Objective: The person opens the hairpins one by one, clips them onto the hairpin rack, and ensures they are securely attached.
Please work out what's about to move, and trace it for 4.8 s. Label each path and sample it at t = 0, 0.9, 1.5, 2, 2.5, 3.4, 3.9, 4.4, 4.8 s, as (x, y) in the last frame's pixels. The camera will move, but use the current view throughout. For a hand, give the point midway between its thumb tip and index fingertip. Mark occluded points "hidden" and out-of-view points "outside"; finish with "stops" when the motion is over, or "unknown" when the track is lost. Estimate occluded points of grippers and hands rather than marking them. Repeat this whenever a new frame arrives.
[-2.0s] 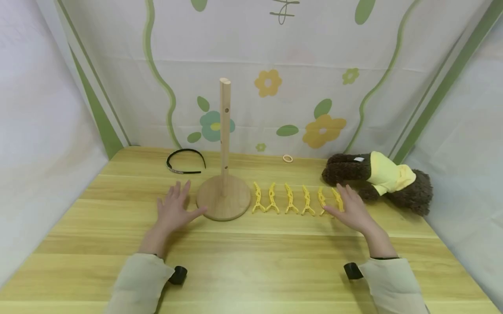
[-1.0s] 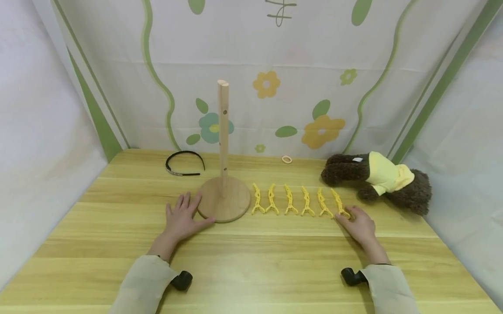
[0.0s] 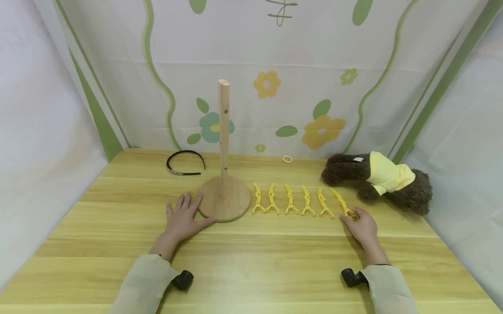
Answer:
yellow hair clip: (343, 203) (301, 176) (249, 179) (233, 184) (228, 186) stops
right hand: (350, 213) (313, 183) (261, 181) (244, 185) (241, 187) (240, 184) (275, 180) (317, 188) (332, 200)

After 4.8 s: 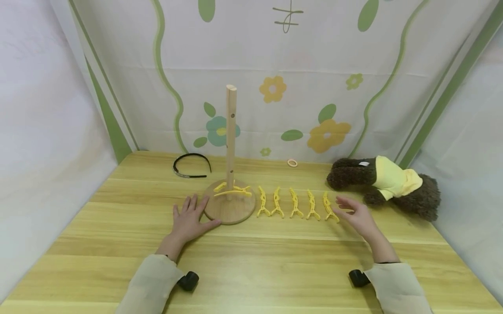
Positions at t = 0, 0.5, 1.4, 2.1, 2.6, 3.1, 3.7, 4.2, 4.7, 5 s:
yellow hair clip: (328, 206) (328, 206) (331, 207) (332, 206) (332, 199) (309, 187) (262, 179) (239, 183) (234, 183) (234, 183)
right hand: (337, 204) (337, 216) (338, 215) (340, 215) (342, 207) (322, 192) (276, 180) (252, 181) (246, 181) (245, 180)

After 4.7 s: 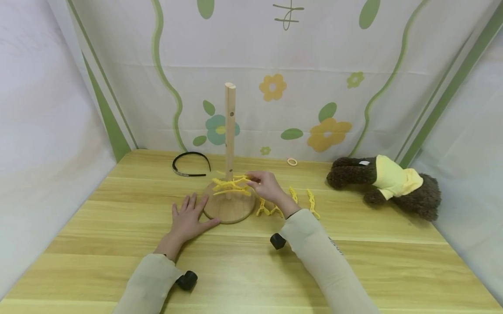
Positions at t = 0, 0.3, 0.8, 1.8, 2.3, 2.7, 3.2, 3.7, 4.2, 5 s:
yellow hair clip: (312, 202) (312, 202) (312, 202) (312, 202) (312, 202) (312, 202) (312, 203) (313, 203) (316, 193) (259, 168)
right hand: (245, 180) (245, 180) (244, 177) (307, 189) (320, 207) (318, 213) (319, 212) (319, 214) (325, 199) (273, 173)

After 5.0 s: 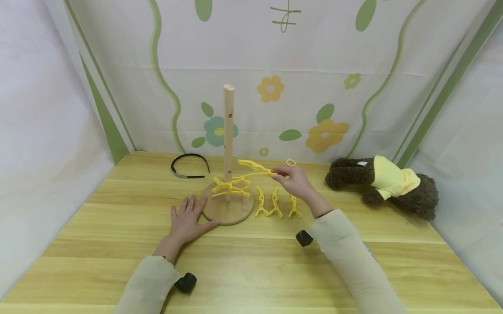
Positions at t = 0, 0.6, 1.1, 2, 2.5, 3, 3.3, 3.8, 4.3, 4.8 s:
yellow hair clip: (258, 169) (234, 170) stops
right hand: (271, 173) (245, 172) (244, 173) (261, 170) (290, 185) (298, 201) (299, 208) (302, 211) (298, 211) (303, 211)

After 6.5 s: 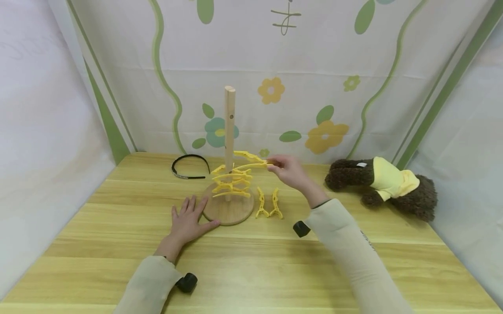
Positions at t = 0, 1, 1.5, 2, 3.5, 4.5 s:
yellow hair clip: (253, 161) (234, 163) stops
right hand: (266, 165) (246, 164) (245, 166) (244, 164) (280, 206) (289, 209)

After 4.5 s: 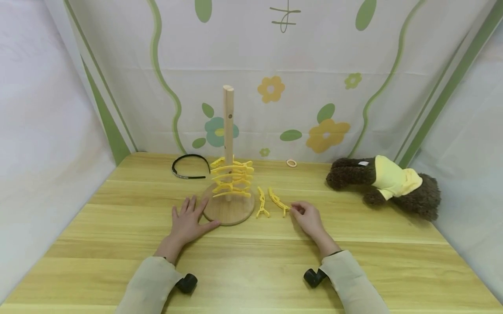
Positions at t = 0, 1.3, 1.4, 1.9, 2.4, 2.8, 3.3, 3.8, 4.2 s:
yellow hair clip: (278, 202) (297, 188) (299, 184) (283, 158) (252, 157) (234, 156) stops
right hand: (290, 209) (310, 192) (311, 187) (300, 162) (268, 157) (250, 154) (246, 152) (245, 150) (258, 150)

